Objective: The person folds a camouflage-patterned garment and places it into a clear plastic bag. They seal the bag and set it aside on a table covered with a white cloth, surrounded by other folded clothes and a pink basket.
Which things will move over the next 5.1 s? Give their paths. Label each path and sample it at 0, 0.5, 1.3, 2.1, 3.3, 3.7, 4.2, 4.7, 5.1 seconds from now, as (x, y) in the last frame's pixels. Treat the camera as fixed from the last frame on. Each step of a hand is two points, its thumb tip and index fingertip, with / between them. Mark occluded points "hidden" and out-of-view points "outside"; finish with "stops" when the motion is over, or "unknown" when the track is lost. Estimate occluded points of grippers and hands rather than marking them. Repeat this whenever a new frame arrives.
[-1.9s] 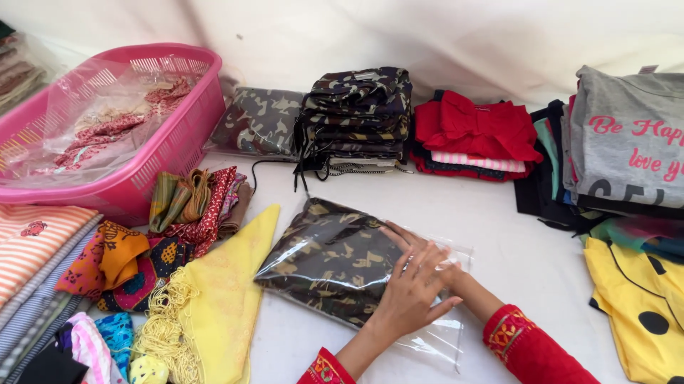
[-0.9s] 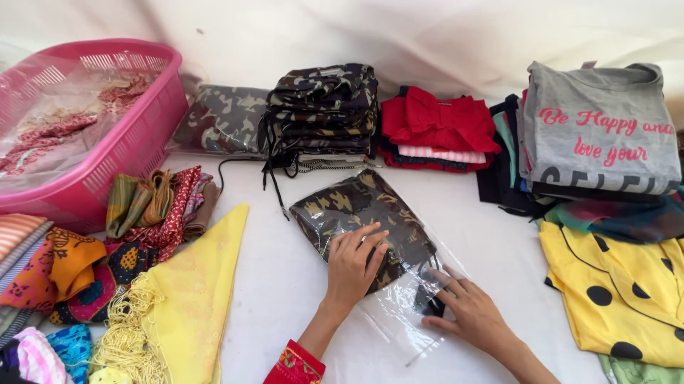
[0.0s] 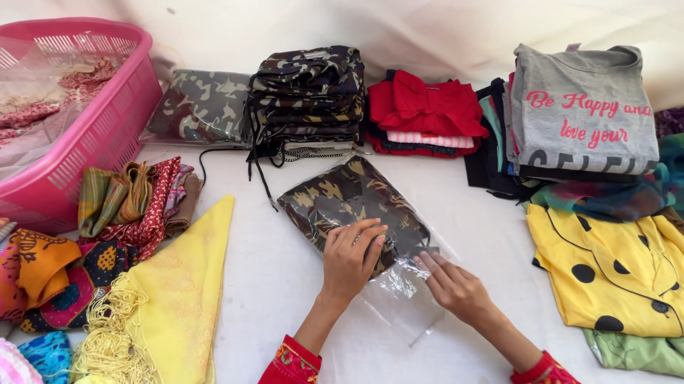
left hand: (382, 236)/(382, 227) (384, 240)/(384, 229) (385, 240)/(386, 230) (385, 240)/(385, 230) (390, 245)/(385, 222) (385, 241)/(382, 223) (404, 290)/(391, 245) (371, 341)/(373, 319) (330, 295)/(303, 278)
right hand: (436, 275)/(424, 263) (410, 284)/(392, 271) (406, 277)/(389, 268) (396, 279)/(382, 266) (420, 271)/(419, 264) (403, 302)/(386, 292) (422, 237)/(405, 225) (436, 252)/(417, 250) (417, 239)/(420, 218)

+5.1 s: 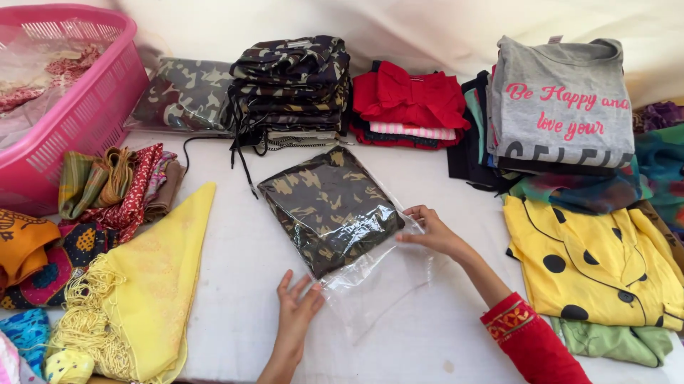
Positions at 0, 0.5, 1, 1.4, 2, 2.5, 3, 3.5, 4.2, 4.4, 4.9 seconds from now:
camouflage garment in clear plastic bag: (335, 213) (334, 213) (340, 216) (340, 215) (349, 209) (328, 225) (327, 228) (349, 195) (359, 193) (360, 163) (361, 233)
left hand: (312, 286)/(287, 270) (324, 288)/(279, 263) (317, 292)/(288, 266) (319, 293)/(292, 273) (284, 248)/(253, 234) (277, 230)/(247, 209) (273, 237)/(243, 215) (272, 218)/(239, 189) (306, 194)/(292, 165) (305, 165)/(297, 150) (277, 277)/(300, 267)
right hand: (401, 233)/(405, 212) (418, 228)/(411, 208) (420, 239)/(416, 231) (416, 239)/(417, 244) (440, 208)/(436, 199) (446, 208)/(448, 196) (401, 276)/(391, 283) (448, 199)/(445, 197) (447, 151)/(449, 149) (454, 116)/(454, 114) (445, 264)/(452, 267)

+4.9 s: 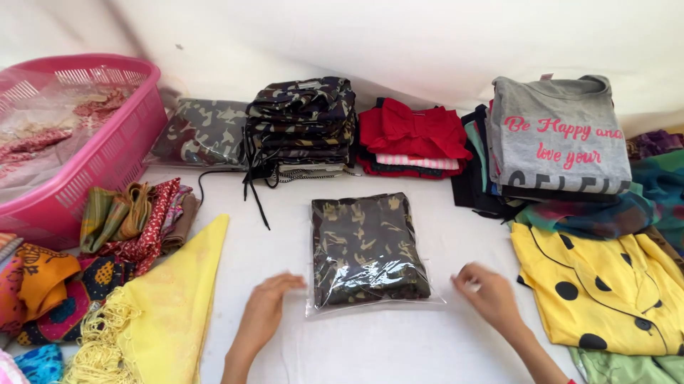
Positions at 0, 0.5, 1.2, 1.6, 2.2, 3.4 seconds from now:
left hand: (286, 296)/(308, 286) (374, 275)/(360, 236) (361, 245)/(361, 226) (366, 226)/(348, 199) (305, 233)/(275, 225) (329, 249)/(309, 230)
right hand: (450, 280)/(458, 284) (384, 276)/(386, 238) (384, 276)/(385, 245) (385, 276)/(386, 243) (438, 231)/(439, 232) (409, 237)/(414, 246)

